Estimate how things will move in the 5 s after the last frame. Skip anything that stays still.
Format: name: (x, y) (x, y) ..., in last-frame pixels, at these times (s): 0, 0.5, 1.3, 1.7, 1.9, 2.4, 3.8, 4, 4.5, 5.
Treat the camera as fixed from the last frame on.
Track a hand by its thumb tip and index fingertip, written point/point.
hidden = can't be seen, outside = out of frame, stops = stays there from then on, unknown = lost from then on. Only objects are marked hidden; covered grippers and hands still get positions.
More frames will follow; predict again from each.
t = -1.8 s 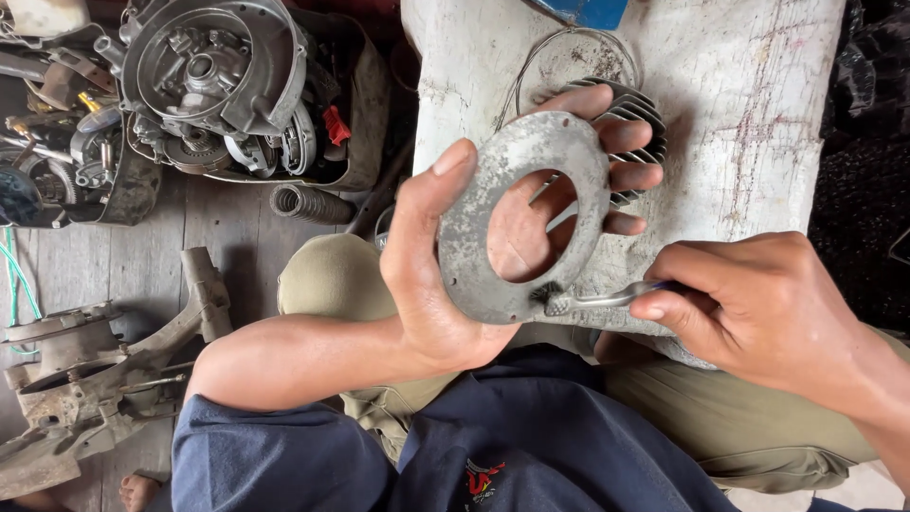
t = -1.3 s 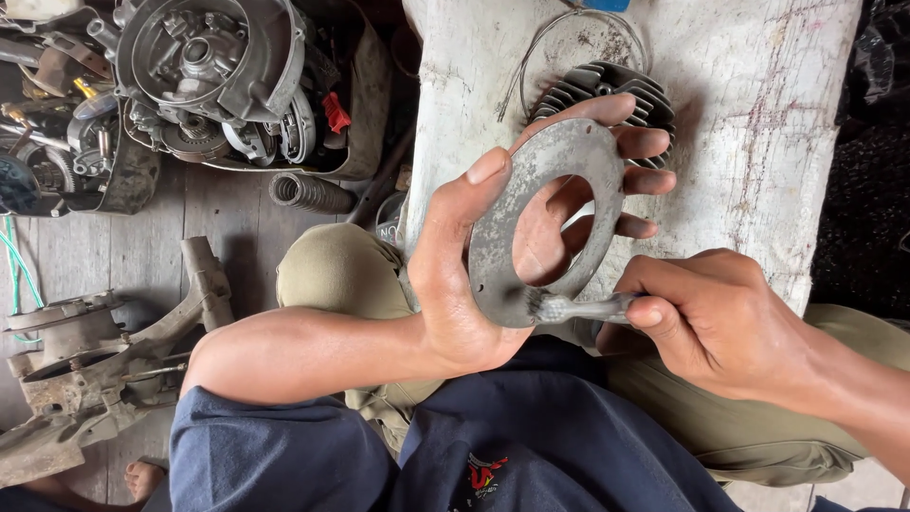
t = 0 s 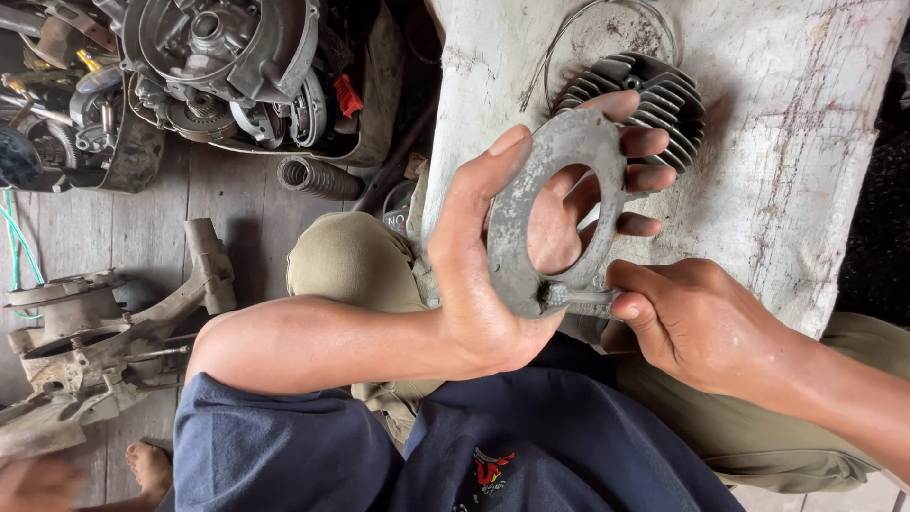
flat grey metal ring plate: (556, 213) (558, 210) (565, 220) (550, 211) (564, 216) (557, 212) (529, 163) (533, 167) (543, 180) (556, 185)
clear-handled toothbrush: (600, 300) (605, 293) (604, 301) (610, 293) (601, 297) (604, 286) (623, 241) (630, 244) (612, 284) (676, 218)
left hand: (510, 129)/(637, 106) (513, 130)/(629, 99) (529, 143)/(636, 120) (505, 135)/(619, 109) (526, 139)/(633, 120) (516, 144)/(613, 110) (463, 83)/(596, 31) (457, 86)/(592, 36) (472, 99)/(615, 56) (493, 105)/(634, 62)
right hand: (619, 305)/(623, 315) (634, 300)/(654, 311) (633, 305)/(648, 310) (635, 300)/(645, 301) (625, 300)/(645, 304) (632, 292)/(647, 292) (657, 249)/(690, 261) (657, 262)/(677, 277) (646, 295)/(668, 303) (715, 238)/(734, 256)

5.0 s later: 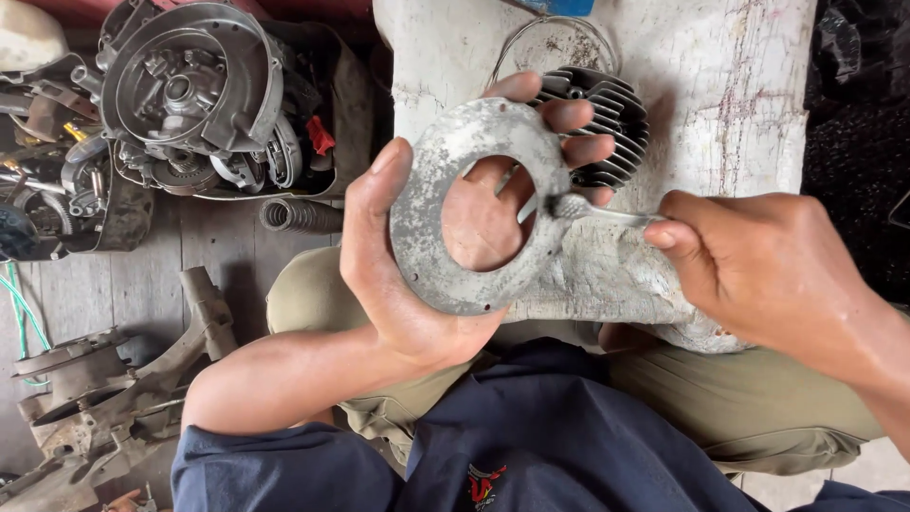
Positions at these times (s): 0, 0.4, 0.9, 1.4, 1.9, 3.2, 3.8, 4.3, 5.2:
flat grey metal ring plate: (479, 206) (544, 238) (557, 251) (518, 243) (526, 253) (550, 277) (543, 263) (562, 260) (556, 250)
clear-handled toothbrush: (624, 216) (647, 211) (625, 246) (636, 236) (640, 225) (620, 281) (652, 236) (645, 260) (652, 248)
left hand: (400, 145)/(537, 86) (508, 181)/(631, 140) (540, 181)/(648, 168) (461, 181)/(581, 130) (516, 215)/(585, 146) (582, 200)/(644, 230) (535, 218)/(614, 156) (550, 232)/(612, 177) (542, 264)/(601, 166)
right hand: (660, 232)/(685, 246) (678, 229)/(715, 255) (648, 255)/(679, 255) (666, 247)/(695, 261) (664, 238)/(695, 261) (625, 279)/(694, 281) (678, 237)/(715, 263) (651, 259)/(693, 278) (676, 253)/(695, 277)

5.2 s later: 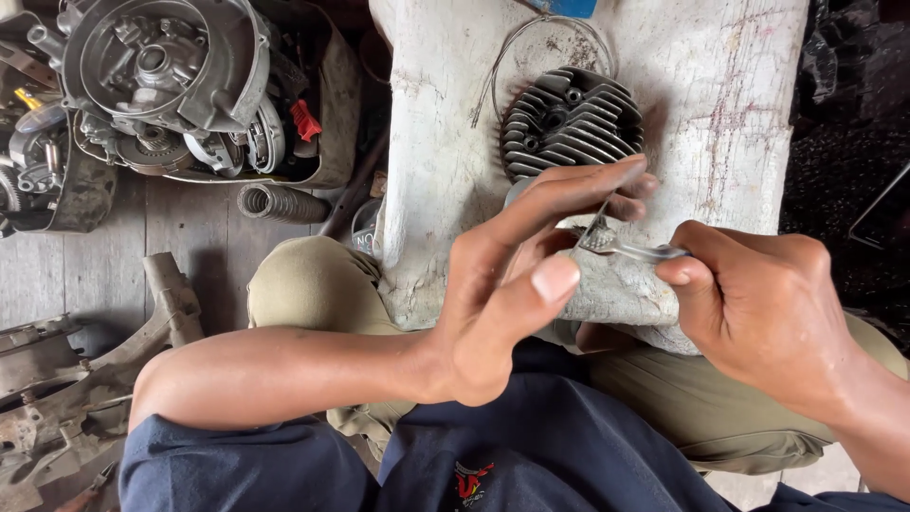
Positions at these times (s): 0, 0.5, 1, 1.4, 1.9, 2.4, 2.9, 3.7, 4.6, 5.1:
flat grey metal ring plate: (577, 250) (588, 264) (583, 272) (579, 270) (582, 268) (599, 258) (594, 258) (579, 278) (550, 241) (513, 187)
clear-handled toothbrush: (650, 253) (640, 282) (650, 270) (653, 259) (634, 286) (660, 266) (659, 284) (680, 255) (631, 306) (634, 271)
left hand: (567, 264)/(624, 167) (593, 236)/(649, 193) (599, 231)/(666, 193) (590, 300)/(630, 190) (596, 228)/(641, 215) (591, 263)/(660, 194) (583, 271)/(648, 199) (575, 206)/(689, 232) (504, 189)/(650, 129) (445, 122)/(576, 74)
right hand: (676, 259)/(689, 283) (653, 273)/(704, 302) (664, 276)/(693, 290) (670, 266)/(714, 311) (631, 279)/(698, 302) (683, 279)/(705, 301) (666, 296)/(680, 298) (695, 270)/(730, 286) (646, 311)/(662, 315) (651, 278)/(694, 309)

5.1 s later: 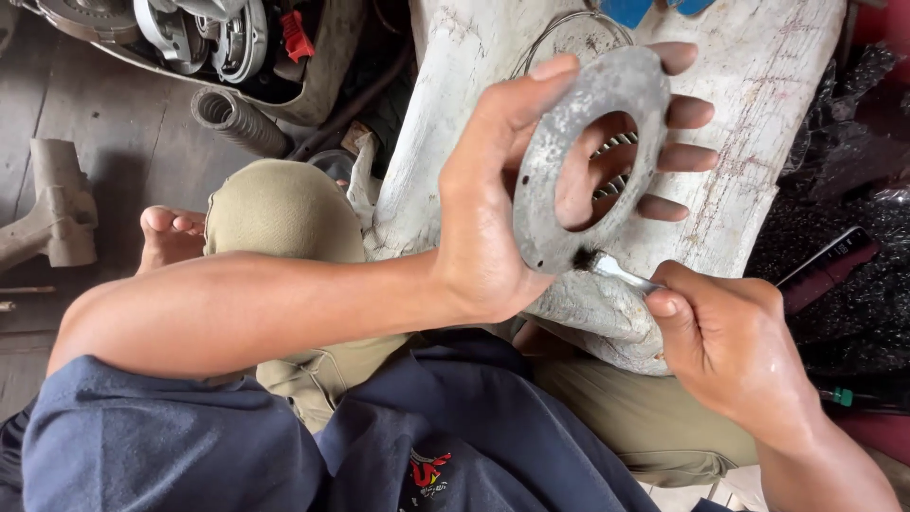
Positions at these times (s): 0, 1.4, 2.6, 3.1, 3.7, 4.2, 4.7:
flat grey metal ring plate: (591, 161) (699, 107) (834, 125) (786, 129) (898, 163) outside outside
clear-handled toothbrush: (640, 283) (612, 260) (673, 208) (579, 291) (649, 220) (645, 227) (641, 229)
left hand: (559, 63)/(692, 60) (624, 4)/outside (775, 53)/outside (727, 67)/outside (816, 131)/outside (885, 260)/outside (877, 270)/outside
right hand: (661, 293)/(685, 331) (654, 276)/(629, 296) (704, 233)/(686, 273) (614, 308)/(610, 322) (677, 253)/(672, 308) (672, 261)/(677, 326) (667, 263)/(662, 317)

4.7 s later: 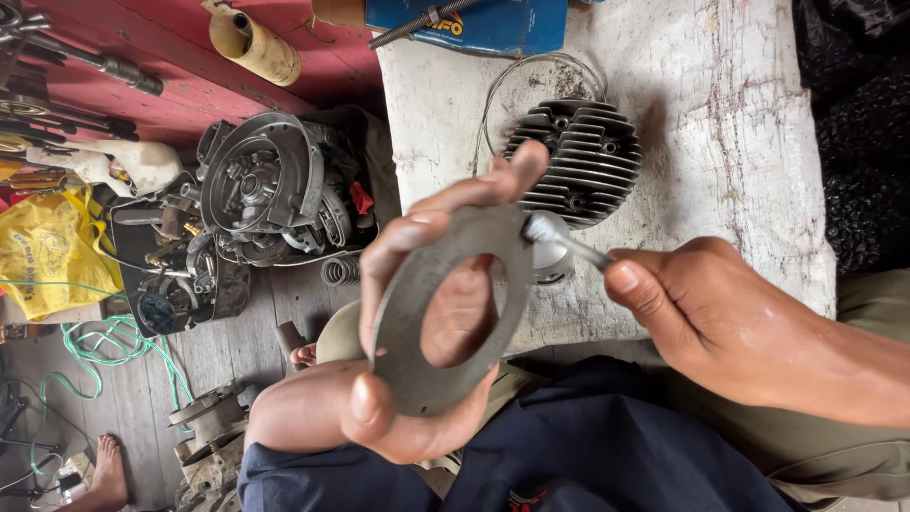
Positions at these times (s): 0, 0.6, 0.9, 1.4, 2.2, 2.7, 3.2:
flat grey metal ring plate: (452, 309) (460, 312) (417, 296) (501, 282) (497, 282) (489, 293) (514, 280)
clear-handled toothbrush: (584, 252) (593, 248) (571, 271) (578, 259) (598, 249) (596, 257) (605, 256)
left hand: (353, 383)/(440, 235) (368, 358)/(457, 237) (315, 357)/(393, 205) (427, 276)/(544, 184) (447, 289)/(527, 184) (428, 303)/(526, 191) (494, 277)/(556, 180)
right hand: (615, 275)/(660, 319) (617, 271)/(671, 323) (594, 288)/(642, 330) (604, 276)/(647, 311) (627, 267)/(671, 298) (627, 274)/(674, 302) (630, 275)/(668, 299)

